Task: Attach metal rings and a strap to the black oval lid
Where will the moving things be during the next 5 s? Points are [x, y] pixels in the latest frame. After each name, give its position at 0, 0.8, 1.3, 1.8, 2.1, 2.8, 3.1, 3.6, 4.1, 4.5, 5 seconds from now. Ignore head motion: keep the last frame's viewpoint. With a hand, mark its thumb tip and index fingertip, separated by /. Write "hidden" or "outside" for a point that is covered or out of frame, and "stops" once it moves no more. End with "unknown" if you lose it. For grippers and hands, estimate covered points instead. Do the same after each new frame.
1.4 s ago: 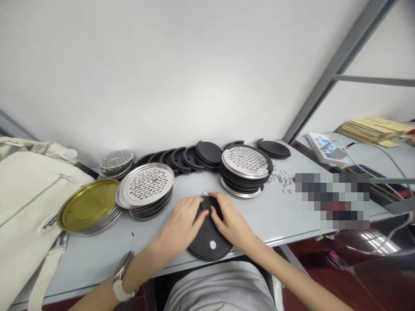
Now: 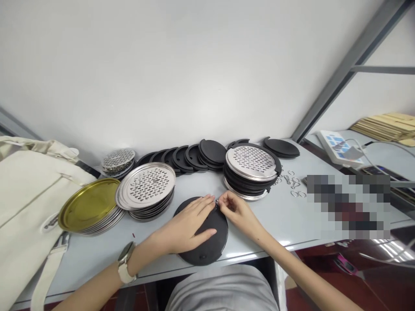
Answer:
black round plastic lid: [200, 231] [200, 231] [200, 230] [200, 229] [199, 230] [200, 231] [200, 231] [199, 231] [199, 232] [199, 232] [192, 220]
small metal ring with clip: [217, 203] [217, 203] [216, 202] [217, 203] [217, 204] [217, 205] [216, 206] [217, 209] [217, 210] [217, 212] [212, 222]
left hand: [213, 230]/[218, 204] [211, 213]/[213, 195] [212, 213]/[213, 195] [213, 213]/[214, 194] [213, 214]/[214, 193] [213, 215]/[214, 193] [213, 214]/[214, 194] [213, 215]/[213, 194] [213, 215]/[212, 194] [213, 214]/[212, 194] [205, 204]/[204, 189]
right hand: [219, 202]/[221, 206] [222, 204]/[216, 201] [220, 204]/[214, 200] [221, 205]/[215, 201] [220, 205]/[214, 201] [218, 205]/[211, 201] [218, 206]/[212, 203] [218, 208]/[216, 209] [218, 209]/[217, 212] [219, 211]/[215, 208] [220, 223]/[209, 216]

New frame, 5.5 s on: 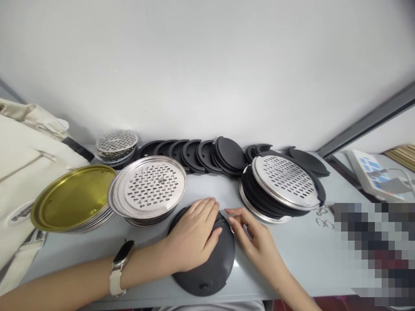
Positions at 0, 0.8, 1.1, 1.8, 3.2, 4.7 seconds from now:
small metal ring with clip: [229, 223] [227, 226] [228, 226] [226, 226] [225, 226] [226, 231]
right hand: [231, 220]/[226, 215] [229, 222]/[222, 214] [228, 225]/[222, 216] [229, 227]/[220, 214] [229, 228]/[222, 218] [227, 226]/[236, 245]

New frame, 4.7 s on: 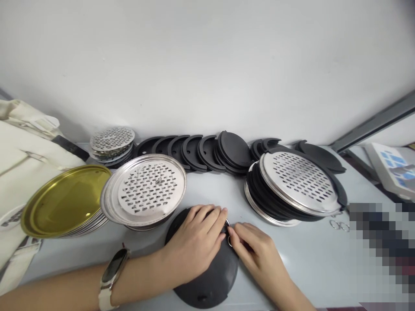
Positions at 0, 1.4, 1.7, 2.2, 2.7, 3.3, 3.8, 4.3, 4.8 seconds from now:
left hand: [224, 235]/[229, 215] [221, 236]/[234, 215] [221, 236]/[233, 218] [221, 237]/[232, 220] [221, 237]/[235, 216] [220, 242]/[232, 232] [224, 237]/[235, 219] [225, 234]/[234, 222] [224, 236]/[234, 229]

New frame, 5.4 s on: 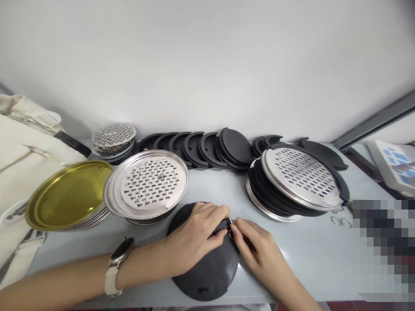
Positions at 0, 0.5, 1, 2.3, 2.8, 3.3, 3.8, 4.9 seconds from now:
left hand: [222, 230]/[230, 224] [223, 230]/[229, 231] [224, 231]/[230, 232] [225, 233]/[235, 229] [226, 234]/[238, 223] [227, 235]/[237, 224] [227, 237]/[240, 221] [227, 233]/[235, 218]
right hand: [233, 228]/[242, 244] [232, 228]/[236, 243] [233, 230]/[232, 239] [234, 231]/[240, 245] [236, 230]/[245, 245] stops

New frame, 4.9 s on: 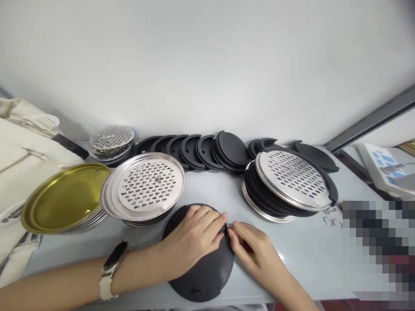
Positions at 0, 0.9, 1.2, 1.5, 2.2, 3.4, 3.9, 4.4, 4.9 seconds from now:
left hand: [222, 234]/[230, 219] [223, 233]/[230, 218] [223, 232]/[229, 219] [223, 233]/[229, 222] [223, 234]/[229, 224] [221, 238]/[239, 223] [223, 235]/[235, 224] [223, 237]/[234, 227] [222, 235]/[232, 228]
right hand: [229, 232]/[241, 248] [231, 232]/[241, 247] [232, 231]/[242, 247] [231, 231]/[242, 246] [230, 232]/[241, 248] [230, 235]/[232, 245] [232, 235]/[243, 250] [232, 235]/[239, 250] [231, 234]/[243, 251]

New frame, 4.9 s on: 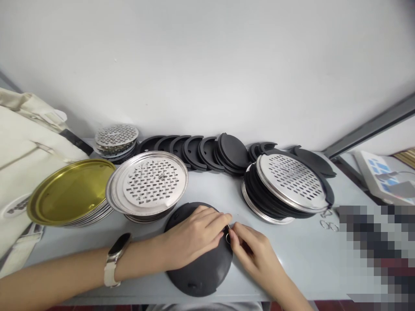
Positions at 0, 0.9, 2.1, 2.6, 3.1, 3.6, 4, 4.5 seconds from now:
small metal ring with clip: [228, 235] [228, 235] [227, 237] [228, 237] [229, 233] [228, 231] [228, 225] [233, 226]
left hand: [223, 233]/[233, 227] [222, 235]/[233, 229] [221, 238]/[231, 232] [221, 239]/[232, 231] [222, 238]/[234, 229] [221, 235]/[230, 233] [219, 234]/[217, 229] [218, 233]/[211, 232]
right hand: [231, 232]/[242, 250] [230, 235]/[239, 251] [230, 237]/[232, 249] [231, 238]/[236, 253] [232, 237]/[233, 245] [236, 242]/[229, 239] [235, 237]/[229, 222] [240, 228]/[233, 224]

